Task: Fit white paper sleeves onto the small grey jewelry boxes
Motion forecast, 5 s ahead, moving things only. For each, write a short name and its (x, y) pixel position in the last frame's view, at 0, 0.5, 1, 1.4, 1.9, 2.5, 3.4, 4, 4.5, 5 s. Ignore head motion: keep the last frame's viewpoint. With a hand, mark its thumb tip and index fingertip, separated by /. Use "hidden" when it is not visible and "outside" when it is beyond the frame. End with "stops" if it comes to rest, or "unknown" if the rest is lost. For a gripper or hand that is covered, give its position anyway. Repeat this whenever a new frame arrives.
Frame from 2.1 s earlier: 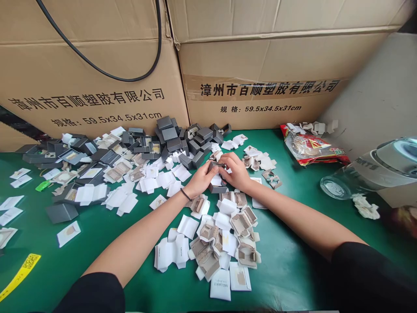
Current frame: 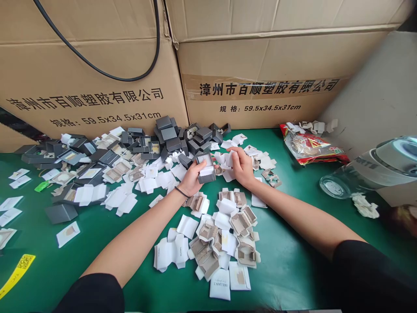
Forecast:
small grey jewelry box: (206, 170) (209, 174) (212, 176) (209, 172) (207, 171) (210, 172) (204, 170) (206, 169) (205, 169) (208, 173)
white paper sleeve: (225, 163) (227, 157) (223, 163) (217, 158) (216, 157) (219, 161) (216, 160) (218, 156) (217, 157) (222, 153)
left hand: (207, 161)/(212, 156) (210, 164)/(217, 159) (214, 166)/(220, 162) (209, 162)/(214, 157) (207, 161)/(211, 156) (210, 163)/(212, 158) (205, 161)/(213, 158) (206, 158)/(209, 155) (204, 156)/(206, 154) (204, 157)/(211, 161)
right hand: (235, 153)/(227, 152) (240, 147)/(232, 147) (230, 152)/(220, 153) (229, 154)/(228, 138) (219, 164)/(215, 149) (218, 167)/(213, 155) (217, 168)/(214, 153) (220, 163)/(219, 151) (218, 164)/(218, 152) (221, 160)/(222, 151)

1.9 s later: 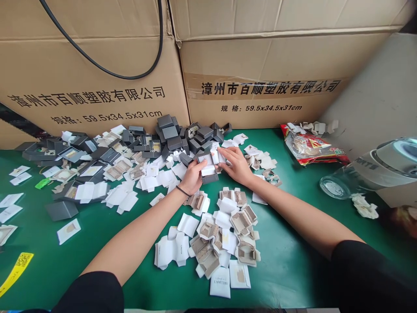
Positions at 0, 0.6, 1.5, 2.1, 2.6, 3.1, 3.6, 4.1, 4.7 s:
white paper sleeve: (217, 156) (219, 160) (217, 160) (219, 155) (218, 156) (223, 152) (223, 153) (212, 164) (212, 168)
left hand: (208, 160)/(212, 155) (210, 162)/(213, 158) (206, 160)/(214, 157) (207, 157)/(209, 154) (205, 155)/(207, 153) (205, 156)/(211, 160) (200, 153)/(209, 163) unknown
right hand: (220, 163)/(216, 149) (218, 166)/(214, 154) (217, 167)/(215, 152) (221, 162)/(220, 151) (218, 163)/(219, 151) (221, 159)/(223, 150) (222, 162)/(222, 149) (215, 173)/(212, 156) (211, 177)/(208, 162)

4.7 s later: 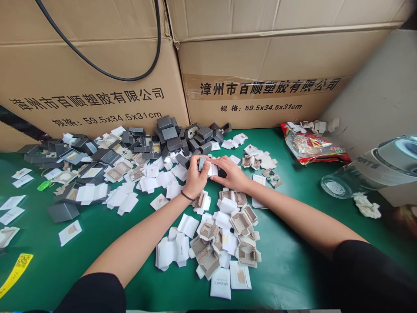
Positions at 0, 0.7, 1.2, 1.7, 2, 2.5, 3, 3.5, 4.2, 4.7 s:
small grey jewelry box: (208, 169) (207, 166) (214, 161) (215, 158) (214, 157) (215, 165) (218, 165) hidden hidden hidden
white paper sleeve: (212, 169) (207, 164) (215, 153) (219, 152) (218, 153) (215, 159) stops
right hand: (211, 178)/(208, 162) (213, 176)/(211, 170) (221, 162)/(221, 158) (224, 161)/(225, 158) (221, 164)/(223, 160) (217, 171)/(220, 165) (223, 162)/(221, 160) (213, 173)/(214, 174) (212, 175)/(209, 172) (214, 183)/(215, 178)

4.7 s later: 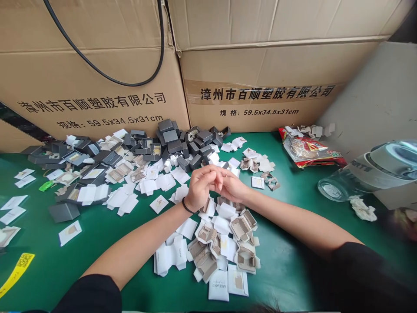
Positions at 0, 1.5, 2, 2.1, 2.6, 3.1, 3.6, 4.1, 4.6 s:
left hand: (214, 171)/(218, 183) (199, 167)/(194, 171) (198, 159)/(197, 158) (198, 160)/(198, 160) (206, 165)/(211, 167) (217, 166)/(216, 176) (224, 167)/(222, 176) (228, 166)/(230, 170) (219, 163)/(222, 157)
right hand: (212, 184)/(214, 180) (212, 175)/(230, 183) (206, 183)/(213, 187) (210, 180)/(209, 181) (205, 185)/(194, 172) (220, 170)/(215, 168) (218, 163)/(208, 161) (227, 157)/(220, 156) (224, 156)/(217, 155)

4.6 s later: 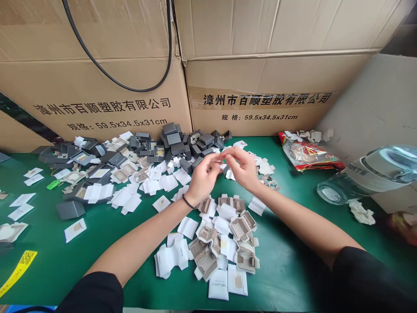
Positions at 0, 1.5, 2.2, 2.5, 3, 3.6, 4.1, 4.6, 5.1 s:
small grey jewelry box: hidden (214, 168) (210, 168) (206, 167) (204, 168) (200, 167) (201, 167) (202, 168) (209, 170)
white paper sleeve: hidden (216, 168) (216, 174) (213, 173) (209, 172) (207, 172) (208, 171) (209, 172) (217, 174)
left hand: (221, 164)/(224, 158) (215, 168)/(212, 158) (213, 165)/(209, 159) (209, 164)/(206, 158) (204, 166)/(204, 159) (201, 166)/(199, 160) (201, 166)/(199, 160) (203, 165)/(200, 160) (210, 168)/(205, 163)
right hand: (226, 157)/(219, 157) (214, 173)/(215, 161) (211, 179)/(208, 173) (211, 178)/(207, 171) (211, 183)/(212, 177) (215, 183)/(209, 177) (215, 182)/(211, 179) (214, 184)/(212, 176) (212, 178)/(211, 169)

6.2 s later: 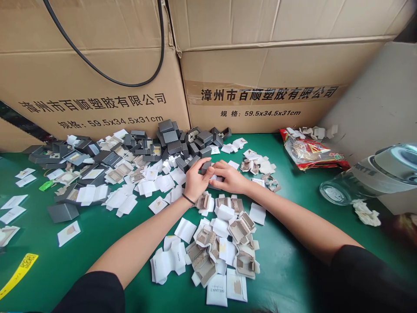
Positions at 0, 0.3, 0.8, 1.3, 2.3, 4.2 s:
small grey jewelry box: (207, 171) (207, 171) (207, 170) (207, 171) (207, 172) (217, 171)
white paper sleeve: hidden hidden hidden hidden (214, 173) (217, 160)
left hand: (213, 167)/(211, 160) (212, 166)/(212, 161) (211, 165)/(209, 160) (212, 166)/(210, 160) (210, 170)/(211, 163) (215, 167)/(212, 169)
right hand: (210, 181)/(209, 180) (211, 182)/(210, 184) (210, 179)/(211, 180) (209, 179)/(209, 182) (212, 173)/(210, 168) unknown

